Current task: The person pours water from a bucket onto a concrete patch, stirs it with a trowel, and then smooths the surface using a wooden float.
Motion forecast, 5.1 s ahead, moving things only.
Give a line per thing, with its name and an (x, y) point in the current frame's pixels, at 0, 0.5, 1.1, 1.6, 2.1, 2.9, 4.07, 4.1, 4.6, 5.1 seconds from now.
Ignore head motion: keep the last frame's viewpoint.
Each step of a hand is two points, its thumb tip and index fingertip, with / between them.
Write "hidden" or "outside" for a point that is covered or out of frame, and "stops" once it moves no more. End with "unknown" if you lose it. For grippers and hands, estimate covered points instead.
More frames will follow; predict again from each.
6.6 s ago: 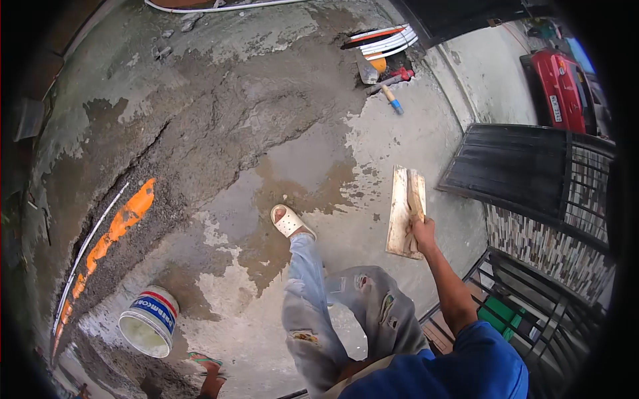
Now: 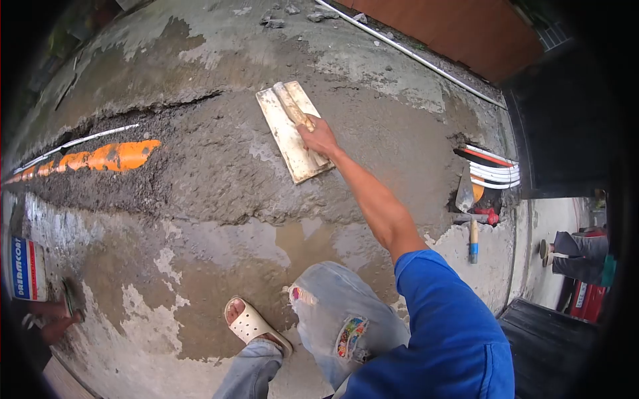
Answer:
wooden float: hidden hidden (215, 179) (375, 215) (195, 181) (314, 189) (194, 157) (191, 158) (331, 116) (195, 154)

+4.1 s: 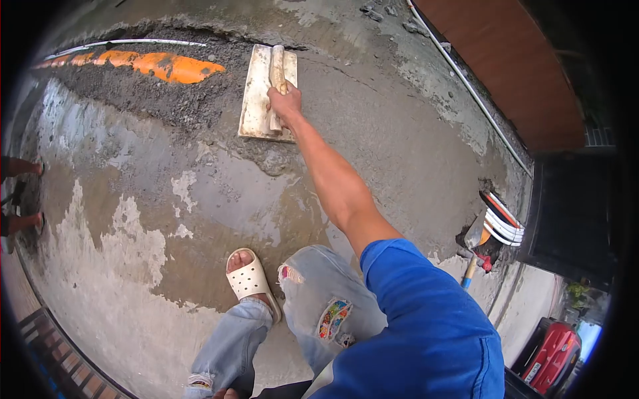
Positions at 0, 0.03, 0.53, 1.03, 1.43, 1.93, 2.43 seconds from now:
wooden float: (270, 93) (266, 92) (401, 116) (271, 90) (322, 171) (238, 99) (265, 135)
left hand: outside/(231, 391) outside/(231, 391) outside/(210, 376) outside/(216, 382) outside/(216, 379) outside/(214, 384) outside/(224, 389)
right hand: (277, 90)/(279, 83) (272, 89)/(273, 82) (409, 110)/(409, 108) (279, 86)/(277, 83) (319, 183)/(332, 170) (246, 96)/(251, 85) (254, 136)/(280, 124)

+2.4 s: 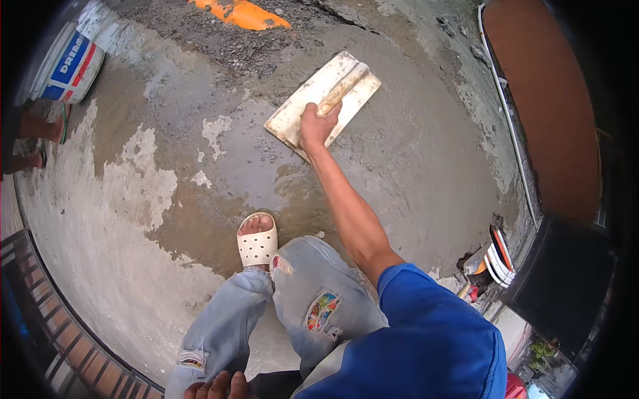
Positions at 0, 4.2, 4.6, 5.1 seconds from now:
wooden float: (323, 105) hidden (468, 222) (453, 253)

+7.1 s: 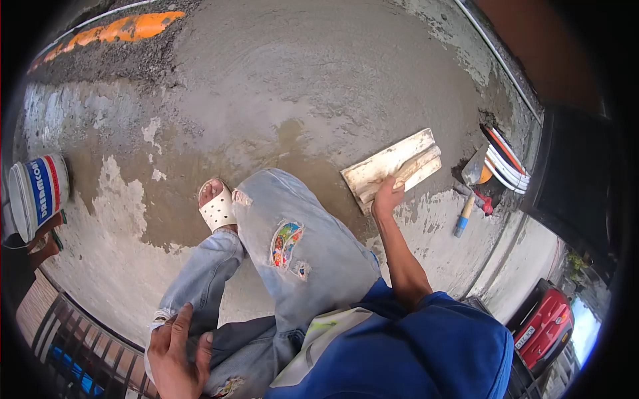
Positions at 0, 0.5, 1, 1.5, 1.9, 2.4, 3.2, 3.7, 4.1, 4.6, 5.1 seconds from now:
wooden float: (391, 170) (276, 102) (363, 75) (345, 132) (369, 112) (305, 74) (393, 100) (334, 92) (383, 60) (271, 50) (374, 92)
left hand: (207, 336)/(184, 307) (226, 356)/(203, 328) (214, 355)/(192, 331) (220, 352)/(200, 327) (220, 351)/(202, 327) (230, 351)/(210, 327) (227, 350)/(208, 327) (227, 350)/(206, 325) (217, 351)/(201, 329) (213, 349)/(199, 329) (212, 356)/(193, 336)
right hand: (390, 172)/(393, 169) (272, 112)/(284, 104) (363, 76)/(364, 83) (358, 141)/(363, 136) (373, 133)/(380, 131) (298, 73)/(307, 81) (396, 105)/(397, 112) (346, 96)/(351, 101) (384, 66)/(386, 67) (280, 42)/(288, 43) (380, 101)/(382, 97)

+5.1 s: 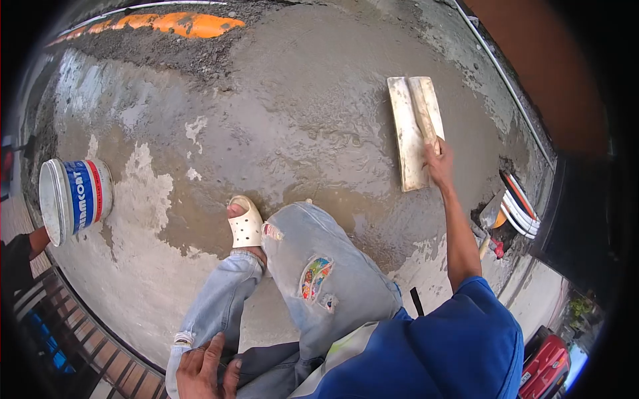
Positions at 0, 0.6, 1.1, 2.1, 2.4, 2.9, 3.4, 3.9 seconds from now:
wooden float: (416, 132) (275, 109) (378, 129) (311, 122) (385, 106) (276, 117) (357, 138) (230, 138)
left hand: (238, 363)/(219, 339) (257, 364)/(237, 338) (243, 356)/(226, 327) (258, 369)/(241, 340) (262, 371)/(247, 342) (269, 366)/(255, 339) (260, 368)/(246, 336) (257, 367)/(247, 339)
right hand: (421, 140)/(421, 137) (269, 117)/(282, 104) (371, 135)/(389, 125) (310, 128)/(321, 107) (382, 112)/(392, 106) (268, 125)/(282, 106) (352, 148)/(365, 137) (228, 152)/(236, 127)

